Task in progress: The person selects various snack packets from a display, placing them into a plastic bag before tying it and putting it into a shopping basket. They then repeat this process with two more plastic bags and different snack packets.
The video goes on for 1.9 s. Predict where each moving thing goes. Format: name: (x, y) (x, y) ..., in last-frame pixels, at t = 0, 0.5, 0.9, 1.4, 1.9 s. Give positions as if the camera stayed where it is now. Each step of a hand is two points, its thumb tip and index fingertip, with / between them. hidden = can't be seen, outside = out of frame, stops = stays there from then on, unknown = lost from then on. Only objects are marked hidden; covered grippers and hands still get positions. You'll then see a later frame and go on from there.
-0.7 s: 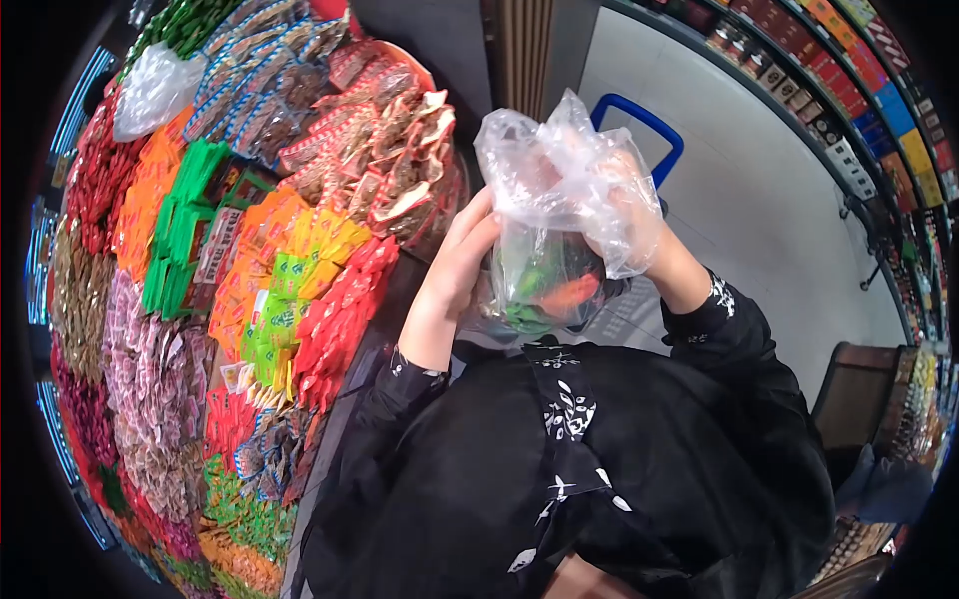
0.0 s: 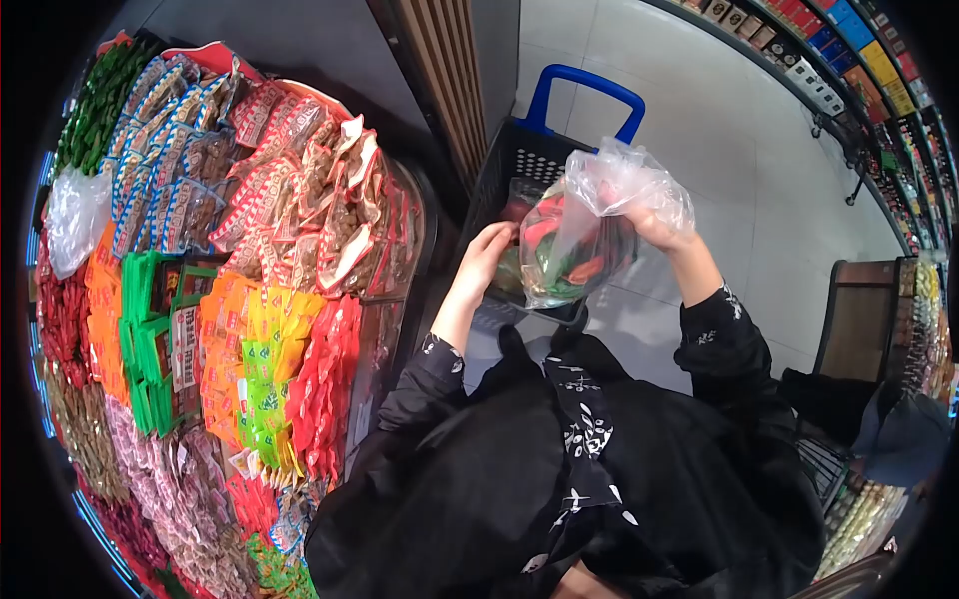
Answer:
clear plastic bag of red and green snack packets: (575, 240) (578, 225) (561, 235) (550, 248) (549, 258)
clear plastic bag with greenish-brown contents: (508, 276) (508, 276) (511, 263) stops
left hand: (508, 233)/(518, 231) (539, 290)/(550, 273) (521, 289)/(522, 287) (512, 274)/(512, 276) (510, 284)/(510, 287)
right hand: (604, 193)/(593, 179) (580, 208)/(571, 203) (559, 230)/(549, 226) (557, 269)/(555, 267) (557, 280)/(559, 280)

